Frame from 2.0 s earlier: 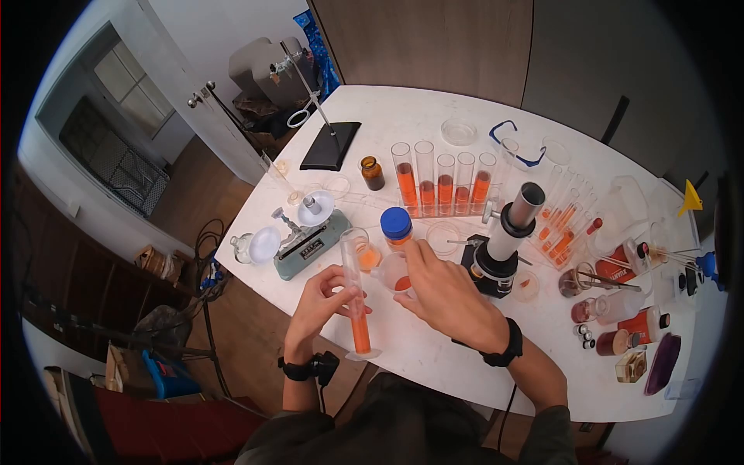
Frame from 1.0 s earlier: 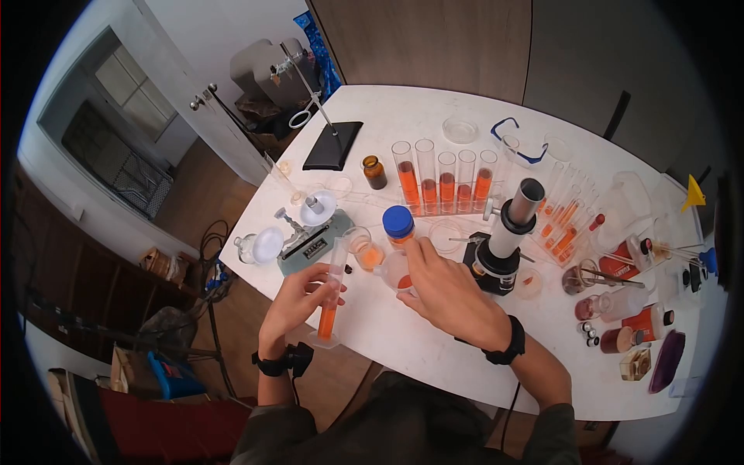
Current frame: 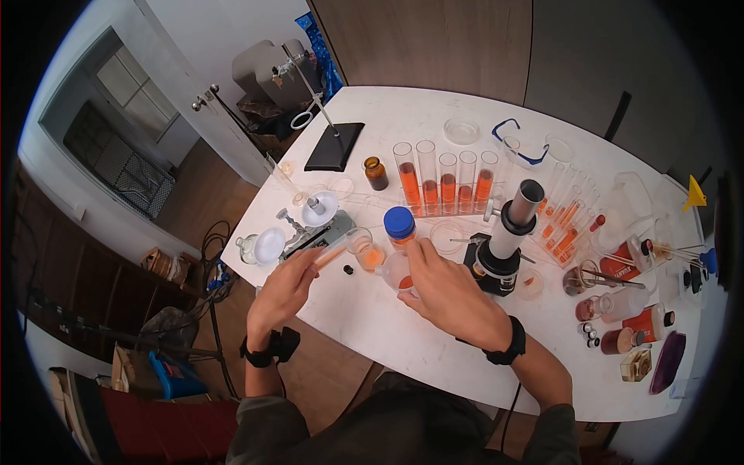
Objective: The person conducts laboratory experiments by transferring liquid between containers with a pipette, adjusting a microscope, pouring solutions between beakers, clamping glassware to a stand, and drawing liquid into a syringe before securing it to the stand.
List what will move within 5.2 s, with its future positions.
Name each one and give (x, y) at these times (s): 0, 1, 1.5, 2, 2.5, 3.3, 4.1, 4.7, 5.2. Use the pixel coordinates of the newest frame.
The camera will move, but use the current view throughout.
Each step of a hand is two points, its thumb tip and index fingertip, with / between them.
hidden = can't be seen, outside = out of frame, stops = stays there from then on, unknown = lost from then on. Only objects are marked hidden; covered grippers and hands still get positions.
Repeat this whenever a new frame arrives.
plastic graduated cylinder: (322, 260) (324, 259) (325, 259) (325, 264) (341, 279) (345, 302) (360, 303) (364, 303) (367, 304)
clear plastic measuring cup: (398, 272) (397, 273) (396, 273) (394, 271) (398, 250) (376, 280) (389, 293) (393, 294) (396, 296)
left hand: (312, 269)/(319, 251) (313, 270)/(319, 253) (314, 269)/(321, 254) (324, 270)/(332, 257) (341, 286)/(344, 264) (362, 305)/(358, 282) (374, 312)/(371, 288) (379, 314)/(377, 288) (380, 314)/(379, 289)
right hand: (404, 294)/(411, 250) (404, 295)/(411, 250) (406, 296)/(410, 249) (401, 294)/(406, 248) (385, 273)/(416, 208) (383, 308)/(369, 247) (398, 318)/(384, 251) (403, 324)/(389, 257) (407, 325)/(394, 261)

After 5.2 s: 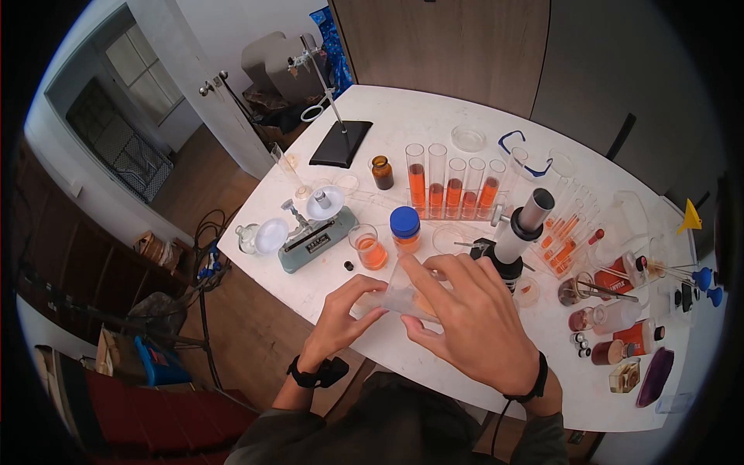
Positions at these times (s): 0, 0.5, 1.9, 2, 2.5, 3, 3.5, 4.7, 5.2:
plastic graduated cylinder: (370, 301) (370, 300) (362, 281) (355, 281) (312, 266) (293, 195) (364, 178) (375, 193) (375, 193)
clear plastic measuring cup: (407, 293) hidden (408, 262) (407, 259) (411, 245) (417, 246) (424, 241) (394, 252) (316, 261)
left hand: (382, 312)/(383, 287) (384, 312)/(385, 287) (367, 299)/(360, 274) (359, 296)/(353, 273) (313, 273)/(311, 253) (303, 203)/(286, 181) (368, 181)/(359, 163) (396, 300)/(382, 252) (336, 277)/(310, 251)

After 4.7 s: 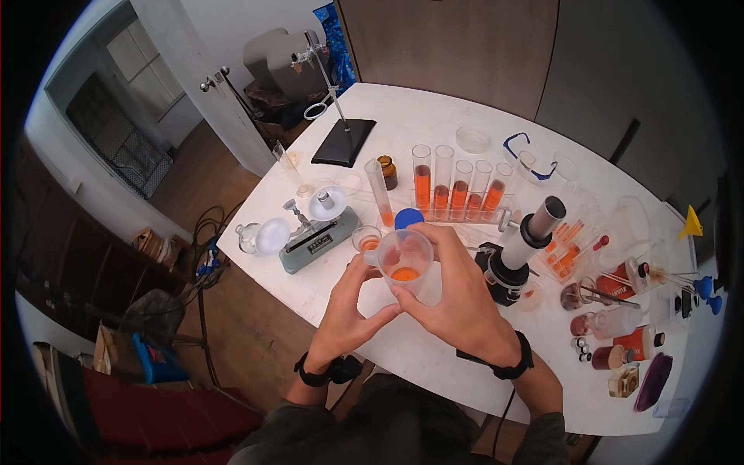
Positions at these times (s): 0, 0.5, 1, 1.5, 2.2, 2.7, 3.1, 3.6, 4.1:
clear plastic measuring cup: (405, 260) (320, 265) stops
glass alcohol lamp: (249, 237) (249, 237) (249, 237) (249, 237) (217, 219) (298, 131) (336, 141) (340, 148) (341, 147)
left hand: (401, 305)/(388, 256) (339, 280)/(313, 253) (330, 273)/(309, 250) (238, 260)/(227, 248) (209, 212)/(199, 211) (291, 115)/(286, 108) (332, 132)/(331, 126) (331, 142)/(334, 135) (335, 142)/(338, 137)
right hand: (396, 290)/(415, 225) (391, 312)/(394, 236) (389, 316)/(385, 246) (385, 321)/(377, 252) (389, 327)/(379, 263) (389, 333)/(376, 270) (390, 337)/(374, 273) (394, 344)/(374, 278) (394, 345)/(374, 285)

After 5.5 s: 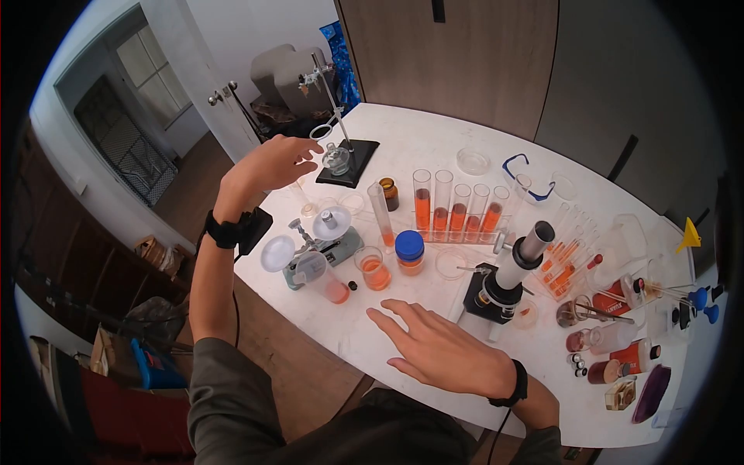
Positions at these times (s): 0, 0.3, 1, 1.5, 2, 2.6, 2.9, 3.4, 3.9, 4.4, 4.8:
glass pipette with blue bulb: (672, 293) (672, 293) (672, 293) (672, 293) (672, 293) (682, 292) (697, 273) (697, 269) stops
left hand: (309, 169)/(317, 150) (276, 163)/(270, 147) (401, 245)/(411, 226) (507, 284)/(515, 232) (504, 284)/(513, 236) (505, 282)/(509, 237) (506, 282)/(510, 234) (499, 283)/(511, 236) (499, 284)/(511, 235) (507, 281)/(508, 236) unknown
right hand: (394, 359)/(378, 309) (393, 361)/(376, 313) (444, 371)/(433, 327) (556, 300)/(573, 271) (685, 282)/(703, 262) (698, 287)/(707, 282) unknown

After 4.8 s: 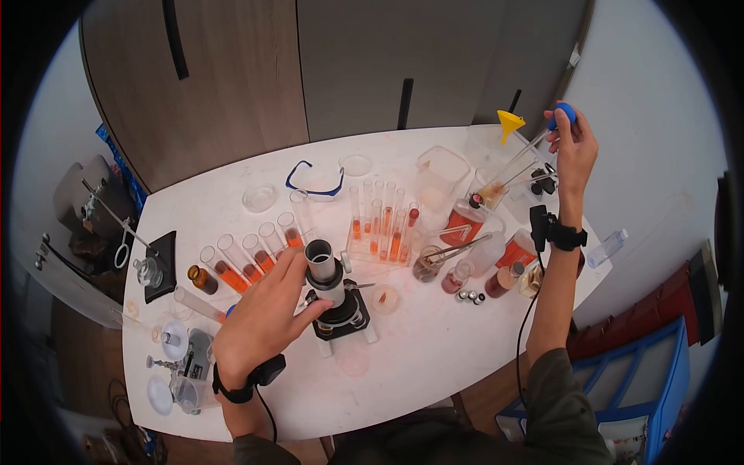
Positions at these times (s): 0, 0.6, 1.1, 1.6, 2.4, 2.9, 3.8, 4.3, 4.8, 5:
glass pipette with blue bulb: (532, 143) (538, 145) (535, 134) (542, 128) (538, 126) (534, 131) (517, 152) (520, 160) (520, 174) (521, 177)
right hand: (559, 110)/(554, 104) (563, 113)/(562, 106) (562, 95)/(560, 88) (570, 83)/(569, 77) (566, 80)/(566, 74) (561, 83)/(562, 79) (531, 119)/(532, 113) (539, 133)/(538, 125) (533, 154)/(535, 147) (533, 160)/(539, 148)

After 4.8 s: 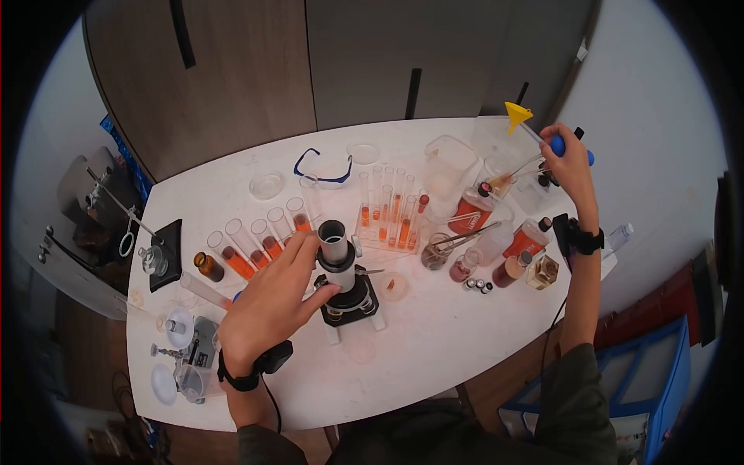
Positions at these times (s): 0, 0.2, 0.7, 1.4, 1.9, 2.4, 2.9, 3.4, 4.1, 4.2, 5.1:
left hand: (334, 288)/(316, 252) (332, 286)/(317, 251) (333, 286)/(316, 252) (332, 288)/(318, 245) (266, 325)/(251, 281) (139, 346)/(134, 334) (122, 320)/(115, 306) (127, 306)/(116, 304) (126, 296)/(118, 290) (125, 299)/(117, 294) (125, 320)/(117, 319)
right hand: (542, 144)/(544, 137) (542, 150)/(548, 139) (548, 157)/(555, 142) (538, 165)/(542, 141) (373, 271)/(376, 225) (361, 281)/(356, 242) (365, 284)/(359, 248) (372, 290)/(361, 248) stops

